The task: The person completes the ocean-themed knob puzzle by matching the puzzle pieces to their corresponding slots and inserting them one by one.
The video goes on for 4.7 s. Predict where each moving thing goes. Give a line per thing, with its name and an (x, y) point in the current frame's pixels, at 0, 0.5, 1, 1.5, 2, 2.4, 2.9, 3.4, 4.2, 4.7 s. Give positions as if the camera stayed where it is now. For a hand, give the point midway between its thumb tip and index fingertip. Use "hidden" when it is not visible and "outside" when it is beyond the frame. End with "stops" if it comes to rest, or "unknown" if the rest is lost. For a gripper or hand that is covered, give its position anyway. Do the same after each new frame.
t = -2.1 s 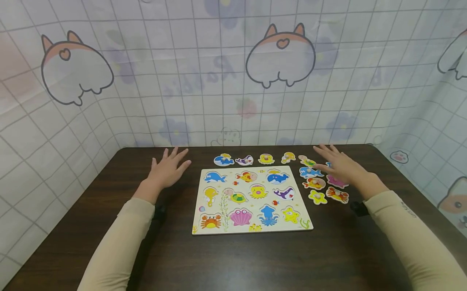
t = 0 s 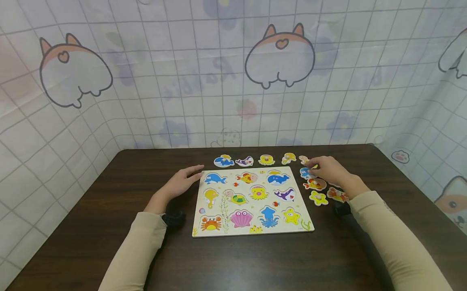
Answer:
blue dolphin puzzle piece: (309, 173) (309, 173) (308, 173) (305, 170) (301, 167) (294, 167) (282, 168) (267, 170) (250, 172) (239, 171)
right hand: (304, 169) (303, 170) (303, 170) (301, 168) (297, 165) (291, 165) (279, 166) (265, 167) (249, 168) (238, 170)

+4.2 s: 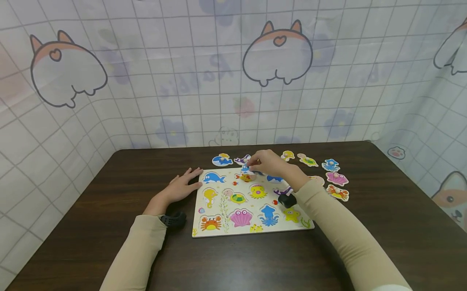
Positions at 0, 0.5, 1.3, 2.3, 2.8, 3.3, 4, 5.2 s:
blue dolphin puzzle piece: (249, 171) (238, 170) (215, 176) stops
right hand: (248, 167) (236, 168) (220, 172) (210, 175) (210, 175) (210, 175) (210, 174) (245, 162)

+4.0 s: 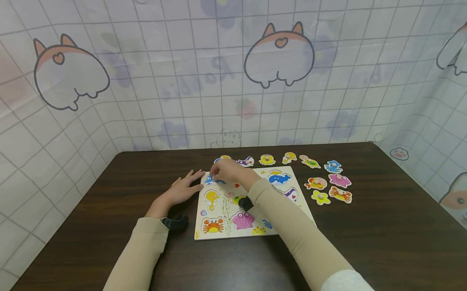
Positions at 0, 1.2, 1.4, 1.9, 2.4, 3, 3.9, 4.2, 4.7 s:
right hand: (212, 176) (247, 163) (259, 164) (285, 165) (297, 170) (306, 179) stops

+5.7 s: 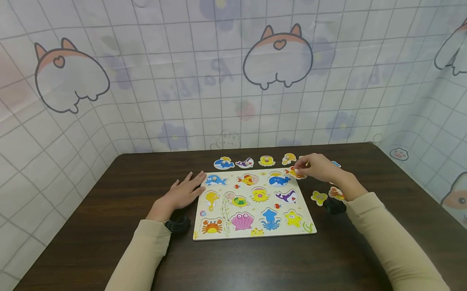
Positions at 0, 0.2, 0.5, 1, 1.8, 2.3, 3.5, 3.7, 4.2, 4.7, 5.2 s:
orange fish puzzle piece: (296, 173) (289, 171) (279, 171) (266, 173) (253, 177) (249, 178) stops
right hand: (292, 171) (287, 169) (277, 169) (264, 171) (251, 175) (247, 177) (245, 178) (245, 178) (249, 173) (257, 171) (278, 162)

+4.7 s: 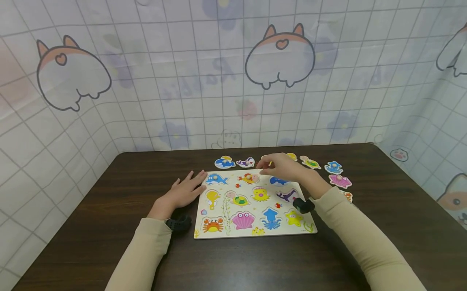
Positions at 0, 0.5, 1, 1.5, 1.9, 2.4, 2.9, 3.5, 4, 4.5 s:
pink shell puzzle piece: (340, 181) (340, 181) (340, 181) (340, 181) (340, 181) (340, 180) (340, 180) (332, 174) (309, 176) (291, 185)
right hand: (258, 170) (279, 162) (307, 162) (325, 169) (332, 176) (333, 177) (333, 177) (324, 172) (304, 175) (287, 183)

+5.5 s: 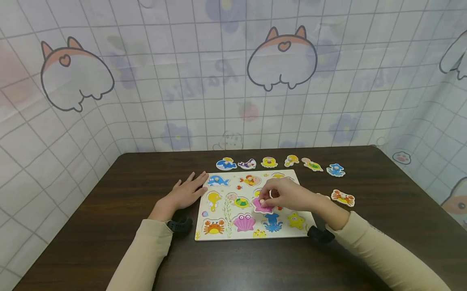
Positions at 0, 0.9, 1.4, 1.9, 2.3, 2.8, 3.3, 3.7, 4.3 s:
pink shell puzzle piece: (263, 205) (245, 223) stops
right hand: (260, 201) (242, 219) (240, 219) (239, 219) (240, 219) (241, 217) (254, 203) (282, 189) (312, 193)

